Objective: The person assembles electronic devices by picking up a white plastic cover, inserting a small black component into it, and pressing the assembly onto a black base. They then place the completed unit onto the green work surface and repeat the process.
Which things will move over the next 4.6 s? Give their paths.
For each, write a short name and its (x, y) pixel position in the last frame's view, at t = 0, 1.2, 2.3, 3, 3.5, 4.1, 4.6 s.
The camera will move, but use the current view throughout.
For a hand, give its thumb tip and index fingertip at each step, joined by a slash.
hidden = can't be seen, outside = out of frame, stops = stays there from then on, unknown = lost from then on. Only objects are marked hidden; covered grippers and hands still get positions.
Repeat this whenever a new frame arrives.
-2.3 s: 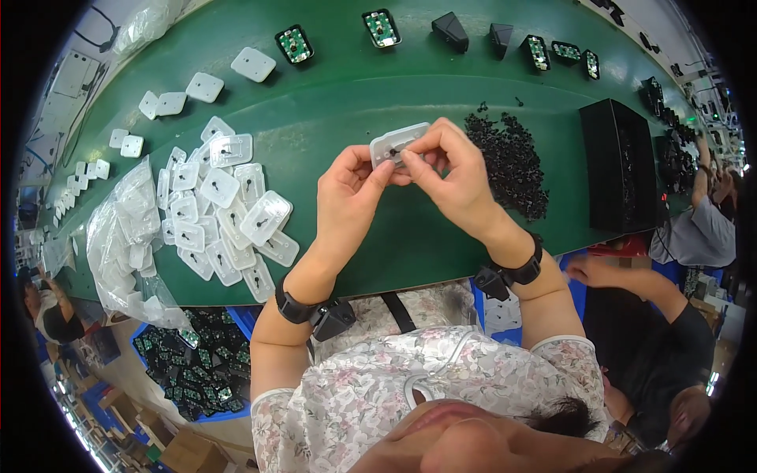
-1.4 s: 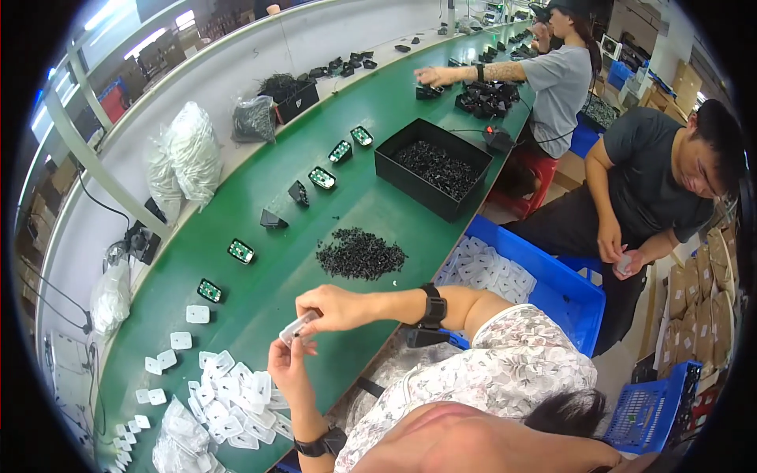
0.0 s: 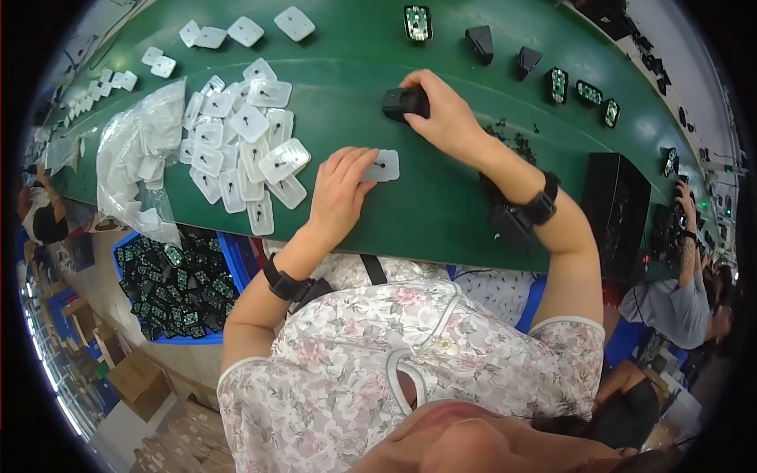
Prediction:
white plastic cover: (378, 166) hidden (358, 23) (334, 24) stops
white plastic cover: hidden hidden hidden hidden (168, 163) (353, 169) (382, 139)
black base with circuit board: (405, 103) (382, 170) (390, 6) (349, 24) (322, 38) stops
small black component: (381, 164) hidden hidden hidden (320, 24) stops
left hand: (369, 181)/(376, 149) (356, 190)/(371, 158) (207, 177)/(194, 162) (146, 165)/(132, 174) (162, 171)/(160, 166) (335, 164)/(338, 157) (376, 156)/(382, 142)
right hand: (408, 106)/(403, 78) (399, 180)/(379, 157) (358, 10)/outside outside (530, 124)/(533, 117) (532, 123)/(538, 122) (389, 149)/(391, 147)

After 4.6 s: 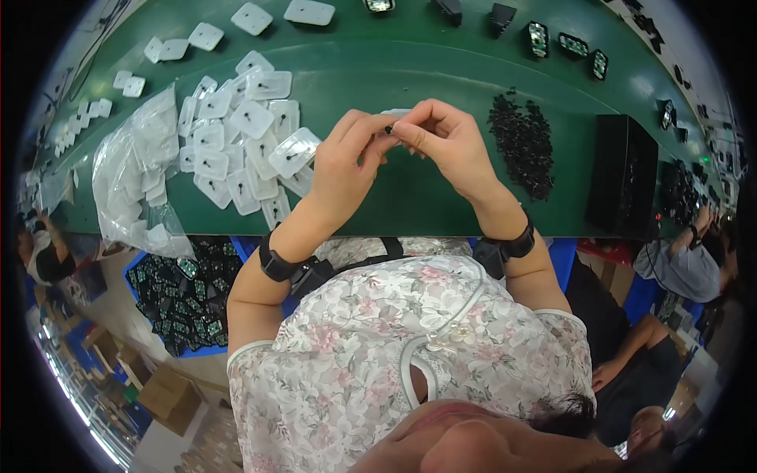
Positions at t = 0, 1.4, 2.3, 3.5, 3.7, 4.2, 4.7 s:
white plastic cover: (392, 119) (378, 138) (393, 150) hidden hidden (389, 109) (349, 9)
black base with circuit board: (378, 5) hidden (363, 3) (397, 138) (396, 138) (372, 94) outside
small black component: (388, 129) (377, 145) hidden hidden hidden (391, 109) (340, 9)
left hand: (386, 137)/(391, 122) (369, 149)/(367, 148) (387, 134)/(389, 120) (361, 159)/(388, 127) (367, 164)/(391, 132) (386, 127)/(375, 110) (193, 181)/(184, 173)
right hand: (401, 129)/(402, 126) (398, 136)/(410, 119) outside (420, 149)/(404, 125) (423, 149)/(405, 127) (400, 111)/(396, 71) outside

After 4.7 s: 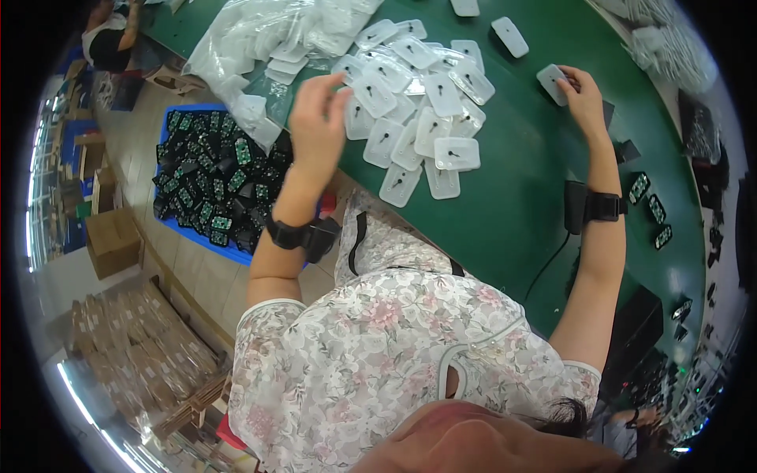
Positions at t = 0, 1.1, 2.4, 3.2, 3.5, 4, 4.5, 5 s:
white plastic cover: (554, 84) (573, 89) stops
white plastic cover: hidden (294, 79) (517, 196) (511, 183) (513, 185) (509, 197) (496, 200) (505, 196)
black base with circuit board: (567, 80) hidden hidden hidden hidden hidden (526, 65) (526, 65)
black base with circuit board: (608, 114) (608, 114) (608, 114) (608, 114) (608, 114) (608, 114) (608, 114) (603, 153)
small black component: (550, 79) (576, 89) stops
small black component: hidden hidden (529, 194) (507, 186) (505, 190) (505, 198) (499, 196) (508, 196)
left hand: (346, 91)/(343, 78) (292, 78)/(279, 59) (514, 194)/(525, 184) (498, 194)/(504, 182) (502, 194)/(504, 189) (501, 197)/(502, 195) (502, 181)/(511, 182) (500, 211)/(518, 176)
right hand: (560, 76)/(561, 64) (628, 238)/(632, 232) (542, 201)/(542, 189) (518, 198)/(522, 200) (513, 196)/(519, 200) (511, 203)/(527, 197) (563, 102)/(580, 94) (563, 122)/(579, 111)

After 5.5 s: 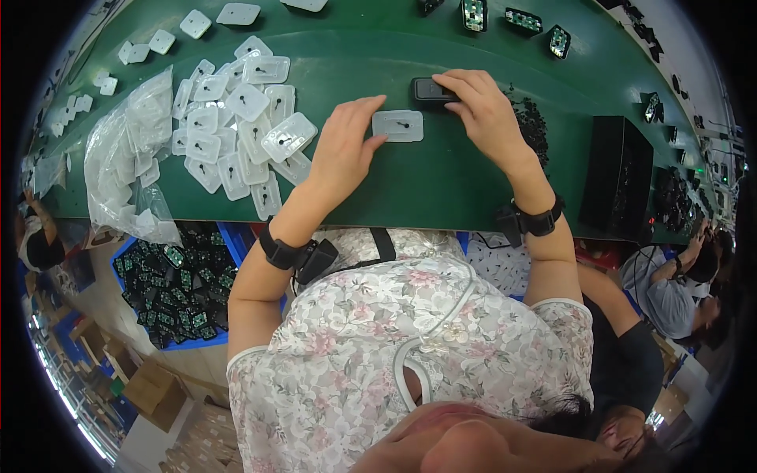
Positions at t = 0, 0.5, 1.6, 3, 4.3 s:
white plastic cover: (397, 125) hidden (385, 86) outside outside
white plastic cover: hidden hidden hidden (145, 191) (375, 146)
black base with circuit board: (433, 91) (396, 127) (371, 72) hidden hidden
small black component: (402, 124) hidden (389, 81) outside outside
left hand: (376, 137)/(384, 100) (355, 146)/(386, 116) (378, 109)/(369, 93) (142, 190)/(130, 197) (356, 142)/(374, 135)
right hand: (451, 106)/(437, 78) (420, 140)/(403, 112) (403, 96)/(395, 65) (536, 30)/(535, 20) (529, 101)/(537, 103)

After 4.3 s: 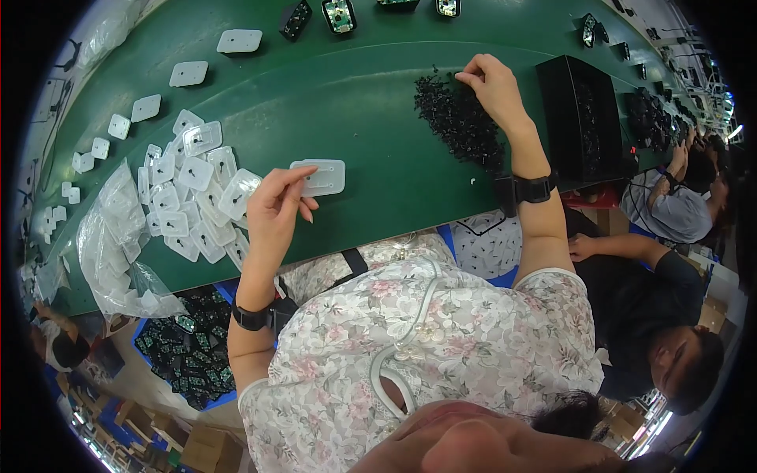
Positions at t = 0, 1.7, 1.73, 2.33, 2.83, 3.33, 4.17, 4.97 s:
white plastic cover: (317, 177) (309, 148) (309, 148) (309, 158) (313, 155) (333, 164) (336, 149) (319, 124)
black base with circuit board: (295, 19) (295, 19) (295, 19) (295, 19) (295, 19) (270, 34) (336, 124) (335, 152)
small black component: hidden (304, 157) (305, 158) (310, 164) (307, 160) (330, 156) (340, 146) (321, 123)
left hand: (298, 179)/(313, 167) (306, 168)/(305, 158) (307, 168)/(305, 159) (305, 168)/(306, 165) (297, 168)/(304, 163) (327, 147)/(329, 133) (320, 167)/(309, 130) (332, 179)/(326, 142)
right hand: (463, 74)/(471, 73) (319, 155)/(327, 151) (319, 154)/(328, 150) (321, 155)/(326, 129) (318, 162)/(326, 144) (278, 25)/(263, 23) (365, 127)/(354, 99) (356, 161)/(338, 138)

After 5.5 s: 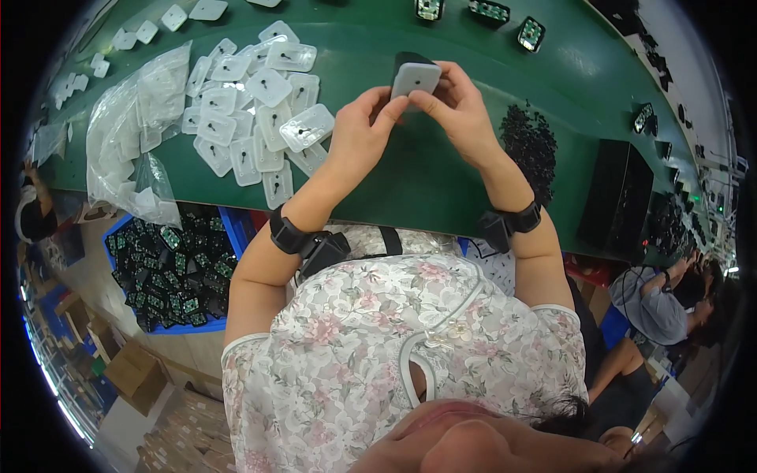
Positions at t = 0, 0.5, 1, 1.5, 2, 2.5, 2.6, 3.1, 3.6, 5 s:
white plastic cover: (415, 80) outside outside outside stops
white plastic cover: hidden hidden hidden hidden (195, 128) (382, 140) (395, 140) (399, 134) (399, 125) (397, 126)
black base with circuit board: (408, 61) outside outside (385, 2) (378, 11) (378, 11) (378, 11) hidden hidden hidden
small black component: (418, 82) outside outside outside stops
small black component: hidden hidden hidden hidden hidden hidden (507, 98) (400, 128) (393, 127) (393, 130)
left hand: (404, 100)/(397, 95) (213, 142)/(200, 128) (148, 148)/(142, 140) (162, 136)/(141, 141) (176, 135)/(169, 126) (371, 133)/(378, 123) (383, 135)/(391, 130) (391, 135)/(397, 127) (385, 133)/(388, 123) (386, 130)/(386, 125)
right hand: (414, 95)/(417, 62) outside outside (513, 29)/(510, 19) (539, 107)/(541, 103) (534, 105)/(537, 103) (510, 105)/(510, 99) (410, 132)/(409, 123) (405, 130)/(412, 128) (399, 134)/(410, 118)

